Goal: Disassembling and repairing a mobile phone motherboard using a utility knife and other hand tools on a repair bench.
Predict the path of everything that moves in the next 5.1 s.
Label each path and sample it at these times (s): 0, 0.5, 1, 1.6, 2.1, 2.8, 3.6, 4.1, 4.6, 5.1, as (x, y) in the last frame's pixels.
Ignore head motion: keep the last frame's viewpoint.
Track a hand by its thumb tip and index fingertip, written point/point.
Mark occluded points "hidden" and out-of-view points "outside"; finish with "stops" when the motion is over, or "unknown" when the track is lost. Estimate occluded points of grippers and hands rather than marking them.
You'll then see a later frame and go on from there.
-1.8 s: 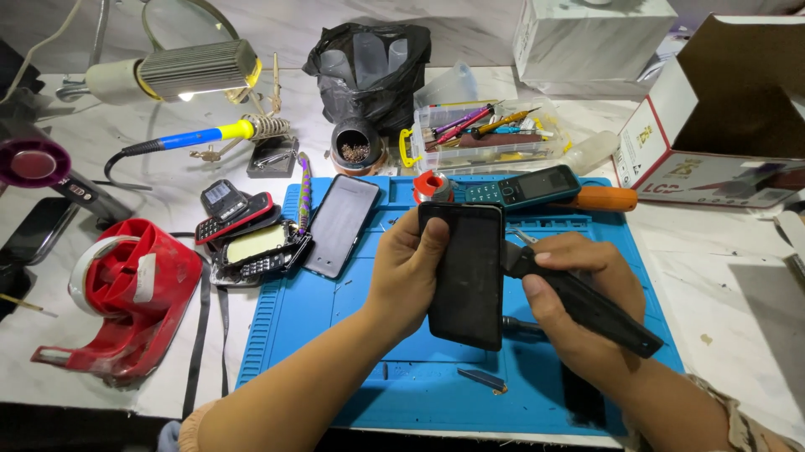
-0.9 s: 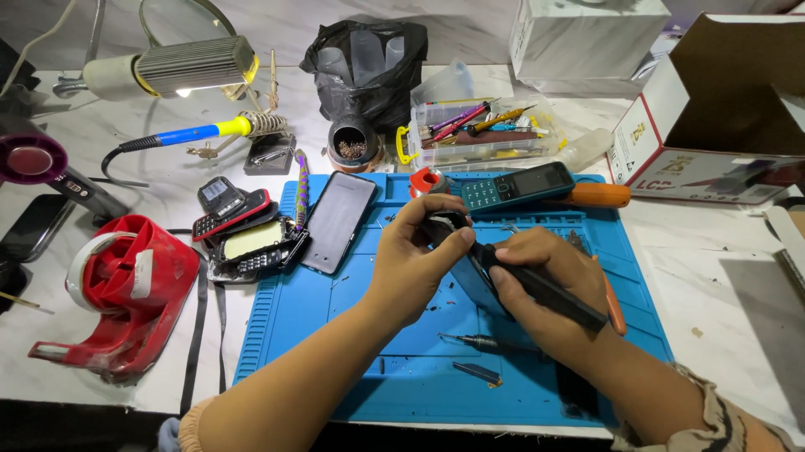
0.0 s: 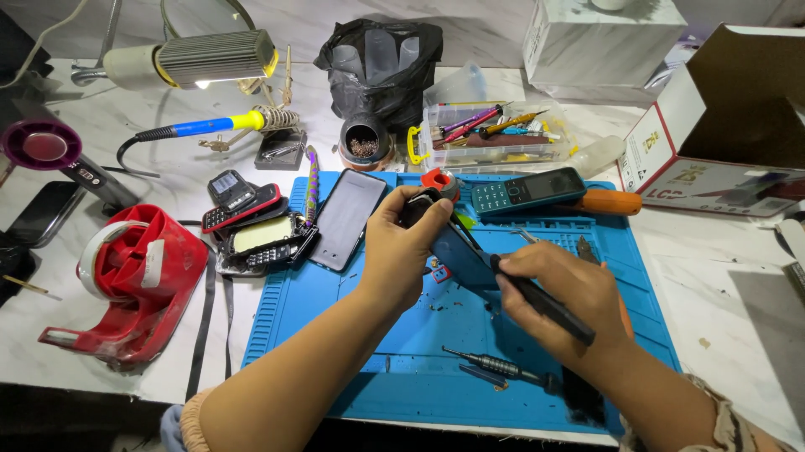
black iCherry smartphone body: (458, 249) (456, 248) (459, 251) (443, 254) (436, 233) (483, 271) (484, 241) (497, 263) stops
black-handled pry knife: (540, 299) (542, 295) (536, 285) (552, 282) (594, 319) (545, 302) (647, 254) (633, 267) (616, 284) (612, 285)
black plastic phone midframe: hidden hidden hidden (446, 253) (439, 231) (486, 272) (481, 245) (493, 266) (495, 264) (500, 262)
left hand: (450, 202)/(440, 198) (446, 202)/(434, 203) (451, 209)/(441, 206) (409, 210)/(429, 172) (449, 233)/(433, 159) (492, 298)/(515, 211) (462, 210)/(479, 192) (483, 236)/(497, 219) stops
right hand: (495, 278)/(502, 269) (503, 281)/(506, 266) (508, 278)/(508, 275) (520, 249)/(518, 231) (549, 268)/(528, 258) (522, 273)/(525, 267) (637, 235)/(574, 226) (573, 251)/(582, 234) (556, 246)/(570, 240) (558, 244)/(564, 241)

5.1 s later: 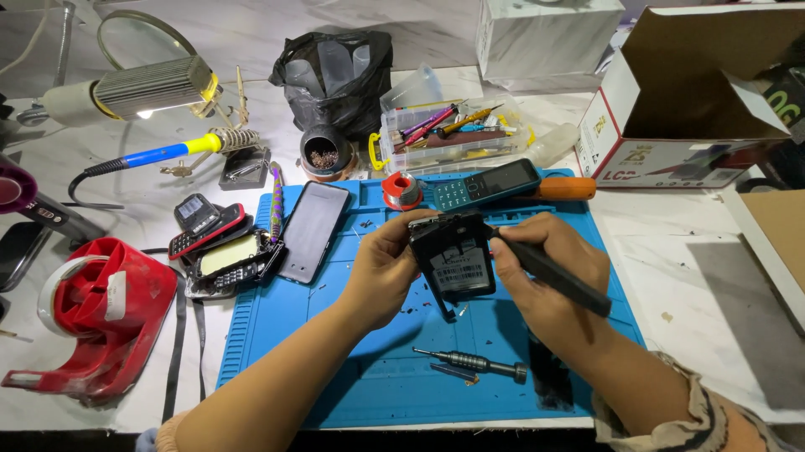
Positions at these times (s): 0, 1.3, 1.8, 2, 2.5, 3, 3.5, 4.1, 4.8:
black iCherry smartphone body: (452, 256) (447, 250) (440, 253) (438, 257) (431, 248) (429, 247) (428, 246) stops
black-handled pry knife: (551, 271) (532, 270) (547, 239) (542, 230) (539, 241) (534, 246) (533, 248) (532, 253) (526, 257)
black plastic phone midframe: (450, 260) (444, 254) (437, 258) (435, 261) (428, 253) (426, 252) (425, 251) stops
left hand: (428, 232)/(444, 215) (425, 226)/(437, 207) (422, 225)/(434, 209) (422, 227)/(431, 211) (417, 224)/(423, 204) (416, 223)/(421, 204) (413, 220)/(419, 203) (410, 216)/(416, 202) (408, 211)/(413, 196)
right hand: (498, 237)/(503, 233) (486, 244)/(490, 238) (495, 236)/(497, 228) (497, 233)/(497, 228) (486, 247)/(491, 238) (485, 253)/(488, 244) (485, 257)/(488, 247) (484, 252)/(485, 246) (478, 253)/(484, 246)

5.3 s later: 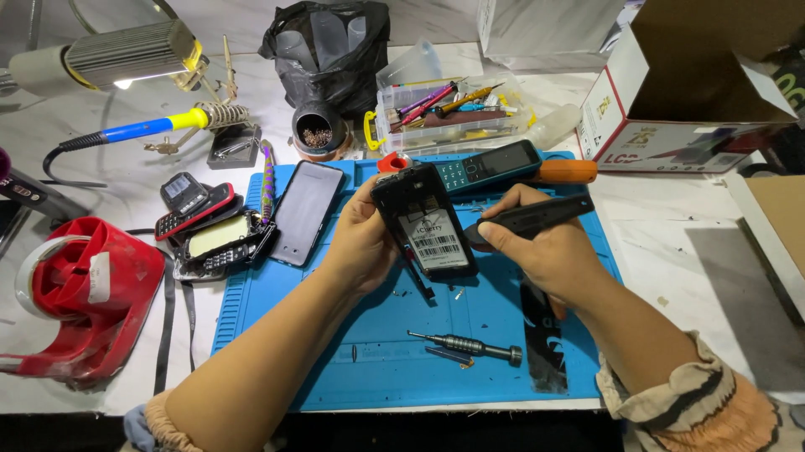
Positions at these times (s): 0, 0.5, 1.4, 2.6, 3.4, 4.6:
black iCherry smartphone body: (424, 220) (420, 213) (445, 209) (438, 270) (446, 272) (475, 253)
black-handled pry knife: (528, 220) (534, 203) (475, 244) (539, 300) (540, 289) (565, 268)
black plastic phone midframe: (421, 225) (418, 218) (445, 209) (438, 270) (446, 272) (475, 253)
left hand: (404, 187)/(412, 176) (395, 186)/(400, 167) (451, 241)/(428, 160) (454, 314)/(446, 220) (454, 326)/(437, 204) (440, 244)/(447, 201)
right hand: (485, 222)/(489, 216) (497, 204)/(497, 204) (460, 243)/(472, 246) (476, 284)/(473, 265) (480, 271)/(477, 252) (501, 242)/(501, 216)

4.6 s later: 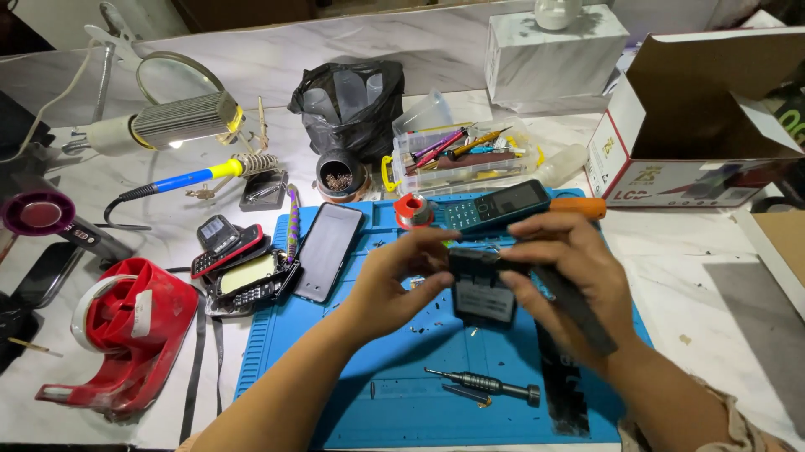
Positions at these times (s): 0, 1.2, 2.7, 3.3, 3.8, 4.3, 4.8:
black iCherry smartphone body: (483, 286) (479, 294) (437, 287) (430, 272) (447, 274) (442, 265) (439, 283)
black-handled pry knife: (569, 301) (594, 339) (533, 321) (473, 320) (493, 294) (501, 315) (576, 318)
black plastic phone midframe: (483, 286) (479, 294) (440, 287) (432, 272) (449, 274) (444, 264) (442, 281)
left hand: (450, 278)/(456, 238) (460, 293)/(463, 266) (455, 348)/(472, 244) (406, 255)/(423, 212) (451, 298)/(446, 210) (458, 310)/(436, 210) (473, 310)/(429, 262)
right hand: (507, 276)/(506, 252) (519, 292)/(524, 287) (504, 297)/(480, 285) (444, 325)/(461, 307) (466, 302)/(468, 308) (466, 310)/(474, 310) (511, 308)/(507, 288)

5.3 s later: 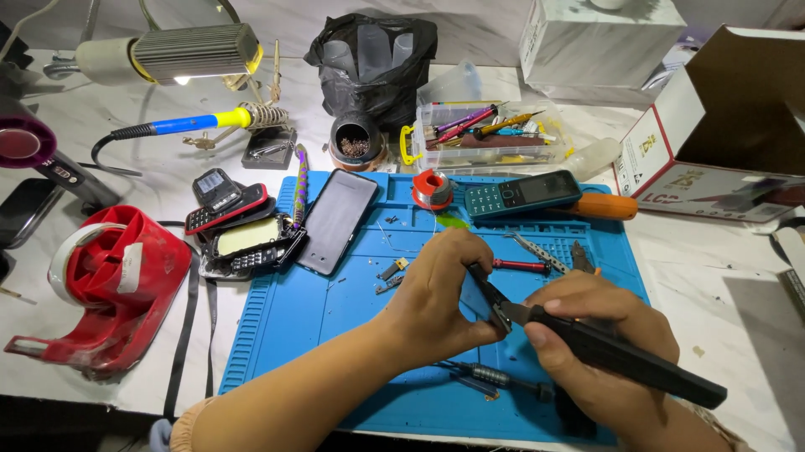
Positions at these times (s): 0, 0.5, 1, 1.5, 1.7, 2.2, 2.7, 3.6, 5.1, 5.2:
black iCherry smartphone body: (483, 298) (489, 303) (491, 300) (490, 275) (496, 282) (499, 282) (504, 283) (510, 295) (384, 224) (386, 227)
black-handled pry knife: (610, 353) (605, 345) (609, 339) (610, 330) (603, 338) (536, 373) (594, 349) (599, 320) (703, 217) (701, 213)
black plastic phone midframe: (489, 295) (497, 301) (501, 298) (504, 272) (509, 279) (514, 278) (520, 279) (526, 290) (549, 236) (551, 232)
left hand: (506, 313)/(486, 270) (509, 311)/(490, 277) (509, 310)/(492, 275) (500, 310)/(494, 240) (505, 316)/(498, 251) (505, 302)/(498, 256) (506, 314)/(502, 249) (513, 323)/(510, 235) (300, 154)/(381, 156) (302, 153)/(388, 158)
right hand: (529, 330)/(551, 303) (532, 318)/(538, 300) (537, 314)/(546, 297) (538, 302)/(554, 290) (531, 301)/(545, 289) (498, 323)/(501, 317) (531, 293)/(543, 288) (535, 276)/(547, 272) (643, 188)/(662, 192) (642, 186)/(660, 189)

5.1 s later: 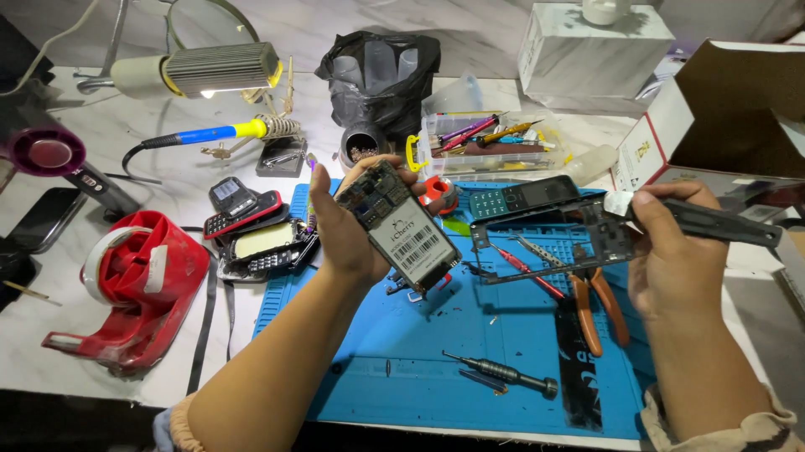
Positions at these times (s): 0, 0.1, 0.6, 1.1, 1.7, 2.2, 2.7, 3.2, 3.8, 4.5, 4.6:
black iCherry smartphone body: (398, 227) (399, 230) (385, 218) (352, 198) (438, 286) (437, 267) (421, 256) (427, 250) (438, 234) (452, 250) (452, 250)
black-handled pry knife: (694, 218) (692, 215) (694, 213) (680, 212) (357, 163) (329, 135) (549, 226) (511, 269) (546, 243) (568, 233) (566, 234)
black plastic phone midframe: (551, 239) (553, 235) (563, 194) (551, 208) (273, 228) (262, 260) stops
left hand: (321, 163)/(394, 165) (322, 163)/(401, 167) (309, 158)/(381, 157) (270, 161)/(317, 144) (421, 199)/(451, 219) (401, 185)/(430, 202) (364, 173)/(427, 187) (358, 176)/(437, 186) (392, 191)/(478, 213) (408, 195)/(489, 221) (408, 196)/(490, 223)
right hand: (638, 193)/(656, 196) (637, 190)/(654, 193) (640, 187)/(662, 186) (632, 191)/(650, 191) (297, 175)/(312, 165) (275, 157)/(290, 148) (505, 221)/(507, 204) (466, 276)/(468, 263) (534, 231)/(511, 227) (561, 229)/(554, 214) (561, 230)/(552, 213)

